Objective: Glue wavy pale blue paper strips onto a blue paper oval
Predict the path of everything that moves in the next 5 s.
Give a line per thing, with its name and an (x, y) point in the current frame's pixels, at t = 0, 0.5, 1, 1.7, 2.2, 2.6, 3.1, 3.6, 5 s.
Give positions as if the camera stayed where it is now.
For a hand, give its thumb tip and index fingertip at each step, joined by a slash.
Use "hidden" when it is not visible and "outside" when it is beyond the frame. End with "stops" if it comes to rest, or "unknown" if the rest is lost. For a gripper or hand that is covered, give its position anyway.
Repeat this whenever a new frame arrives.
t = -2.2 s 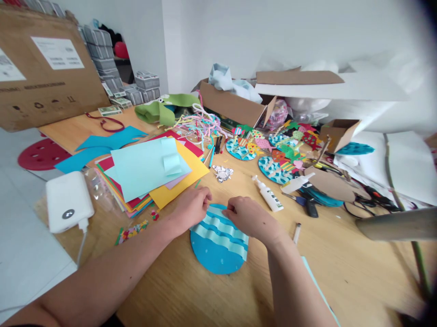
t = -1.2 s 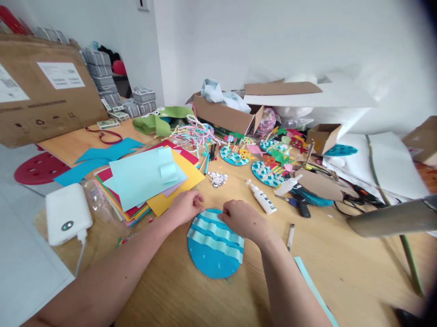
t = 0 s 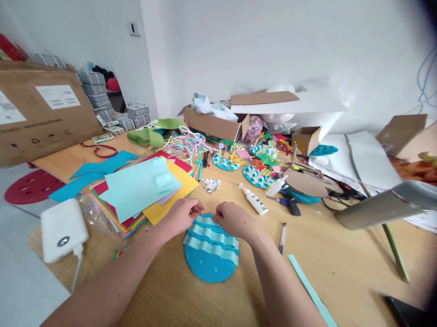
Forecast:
short pale blue paper strip: (208, 221) (208, 221) (208, 219) (212, 214) (219, 219) (220, 217) (211, 217) (214, 217) (208, 219)
left hand: (196, 213)/(203, 211) (188, 221)/(206, 211) (201, 223)/(206, 208) (201, 215)/(201, 220) (202, 216)/(203, 218) (199, 218)/(203, 218) (200, 219)/(203, 219) (203, 221)/(203, 219) (195, 220)/(202, 222)
right hand: (215, 216)/(218, 220) (214, 217)/(218, 220) (214, 215)/(214, 218) (218, 217)/(219, 217) (230, 224)/(231, 225) (231, 224)/(233, 224) (212, 221)/(222, 227) (226, 221)/(219, 216) (214, 222)/(216, 226)

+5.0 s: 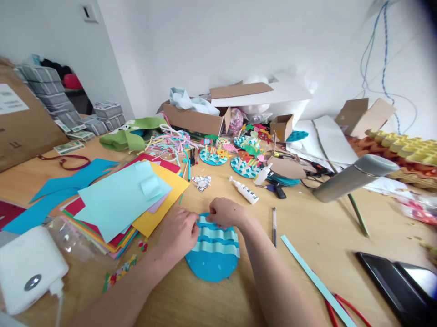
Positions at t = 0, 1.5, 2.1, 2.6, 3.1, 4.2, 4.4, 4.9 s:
right hand: (211, 221)/(213, 224) (211, 218)/(216, 226) (209, 221)/(214, 227) (210, 221)/(213, 225) (209, 220)/(212, 223) (209, 221)/(212, 219) (209, 221)/(211, 214) (207, 220)/(209, 207)

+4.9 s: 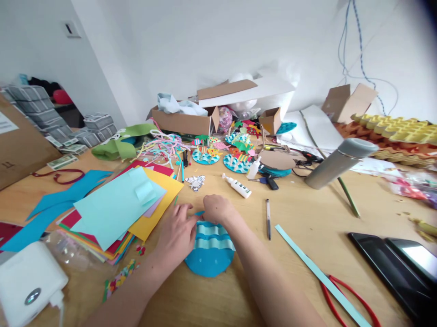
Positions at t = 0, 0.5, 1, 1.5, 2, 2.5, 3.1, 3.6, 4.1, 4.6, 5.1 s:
short pale blue paper strip: (203, 223) (204, 221) (210, 219) (211, 218) (212, 218) (216, 217) (220, 217) (216, 219) (213, 218) stops
left hand: (191, 223)/(199, 220) (190, 225)/(199, 222) (191, 226)/(201, 221) (191, 226)/(201, 222) (192, 223)/(201, 220) (200, 222)/(206, 220) (205, 219)/(210, 215) (207, 221)/(210, 211) (192, 217)/(205, 219) (194, 220)/(205, 223) (194, 220)/(204, 224)
right hand: (202, 218)/(203, 206) (203, 214)/(205, 206) (210, 213)/(216, 217) (219, 217)/(224, 220) (220, 217)/(221, 220) (220, 216)/(215, 219) (219, 218)/(217, 219) (218, 219)/(219, 219) stops

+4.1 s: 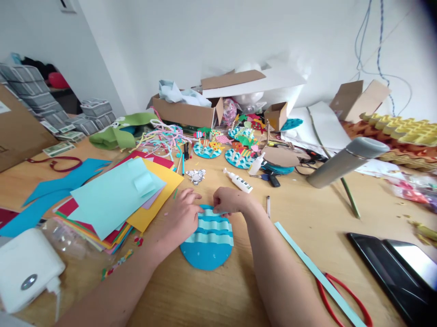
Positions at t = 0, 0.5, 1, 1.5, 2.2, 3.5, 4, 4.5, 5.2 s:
short pale blue paper strip: (212, 213) (211, 213) (211, 213) (211, 214) (209, 214) (217, 214) (216, 214) (217, 214) (221, 215)
right hand: (217, 214)/(217, 214) (217, 214)/(217, 215) (216, 215)/(216, 215) (216, 215)/(216, 215) (217, 216)/(216, 214) (214, 216)/(215, 196) (213, 216)/(213, 193) (214, 216)/(213, 194) (217, 205)/(217, 197)

